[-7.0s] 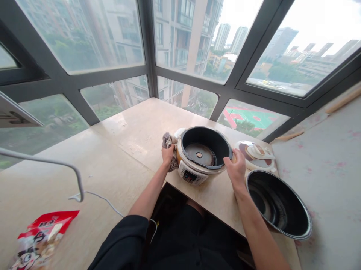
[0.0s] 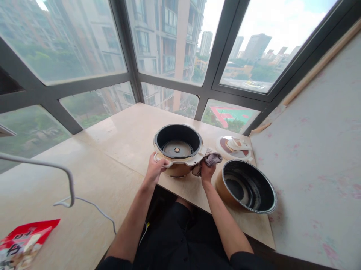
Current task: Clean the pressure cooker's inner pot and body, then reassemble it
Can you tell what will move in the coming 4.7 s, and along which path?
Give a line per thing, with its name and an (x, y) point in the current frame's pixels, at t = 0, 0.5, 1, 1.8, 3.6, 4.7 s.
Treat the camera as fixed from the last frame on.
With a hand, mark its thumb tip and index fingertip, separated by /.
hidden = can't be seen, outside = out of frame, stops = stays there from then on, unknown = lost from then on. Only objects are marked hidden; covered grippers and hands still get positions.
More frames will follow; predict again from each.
grey-beige cleaning cloth: (209, 161) (208, 155) (206, 168) (201, 176) (196, 157) (185, 136)
cream pressure cooker body: (178, 150) (175, 154) (174, 157) (173, 155) (154, 150) (151, 149)
left hand: (170, 162)/(163, 154) (146, 153)/(153, 143) (152, 156)/(148, 155) (167, 162)/(148, 161) (131, 138)/(124, 136) (146, 156)/(122, 153)
right hand: (202, 159)/(206, 157) (202, 153)/(205, 151) (200, 167)/(204, 166) (193, 174)/(199, 171) (184, 151)/(186, 150) (161, 124)/(162, 121)

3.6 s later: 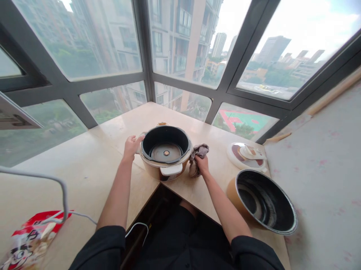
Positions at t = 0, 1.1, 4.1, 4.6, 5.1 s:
grey-beige cleaning cloth: (208, 162) (197, 140) (227, 179) (242, 218) hidden
cream pressure cooker body: (166, 151) (163, 151) (192, 157) (193, 157) (195, 156)
left hand: (145, 138)/(138, 135) (158, 157)/(135, 152) (175, 135)/(173, 134) unknown
right hand: (195, 155)/(197, 153) (173, 126)/(174, 123) (222, 169)/(220, 164) (251, 212)/(247, 212) unknown

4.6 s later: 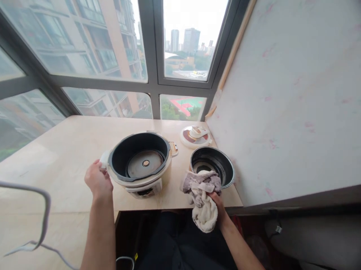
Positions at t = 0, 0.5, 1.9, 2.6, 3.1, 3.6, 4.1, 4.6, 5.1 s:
grey-beige cleaning cloth: (202, 197) hidden (233, 184) (245, 206) (245, 206) (222, 183) (237, 191) (235, 163) (217, 195)
gold inner pot with black interior: (212, 165) (212, 165) (210, 163) (231, 169) (226, 173) (211, 179) (201, 179) (202, 176) (198, 165)

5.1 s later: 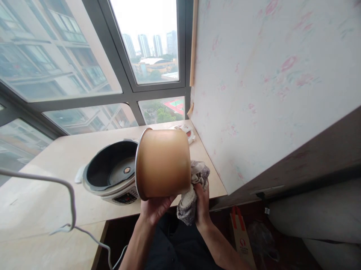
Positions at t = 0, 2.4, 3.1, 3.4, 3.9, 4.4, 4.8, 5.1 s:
grey-beige cleaning cloth: (193, 189) (208, 186) (192, 173) stops
gold inner pot with black interior: (163, 164) (171, 154) (107, 161) (70, 160) (84, 163) (109, 162) (114, 165) (116, 167)
left hand: (155, 181)/(161, 170) (148, 181)/(144, 185) (94, 175)/(93, 170) (35, 165)/(43, 155) (36, 166)/(60, 152) (78, 163)/(84, 155) (92, 169)/(91, 161) (91, 173)/(92, 163)
right hand: (194, 180)/(198, 170) (197, 165)/(200, 159) (135, 139)/(145, 113) (105, 136)/(116, 113) (116, 144)/(124, 125) (136, 150)/(138, 134) (142, 156)/(139, 140) (143, 157)/(138, 142)

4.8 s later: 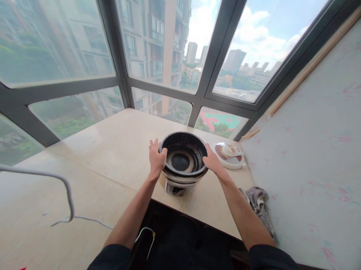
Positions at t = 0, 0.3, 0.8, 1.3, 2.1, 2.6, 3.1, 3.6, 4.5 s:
white and maroon cooker lid: (230, 154) (230, 154) (230, 154) (228, 153) (227, 144) (227, 136) (191, 152) (184, 154) (182, 155)
left hand: (165, 149)/(166, 142) (163, 151)/(164, 143) (159, 148)/(163, 144) (160, 149)/(163, 144) (161, 150)/(164, 143) (158, 149)/(162, 145) (150, 146)/(159, 142) (142, 145)/(149, 140) (151, 144)/(154, 141)
right hand: (202, 158)/(202, 142) (201, 159)/(201, 143) (212, 157)/(213, 148) (232, 151)/(232, 149) unknown

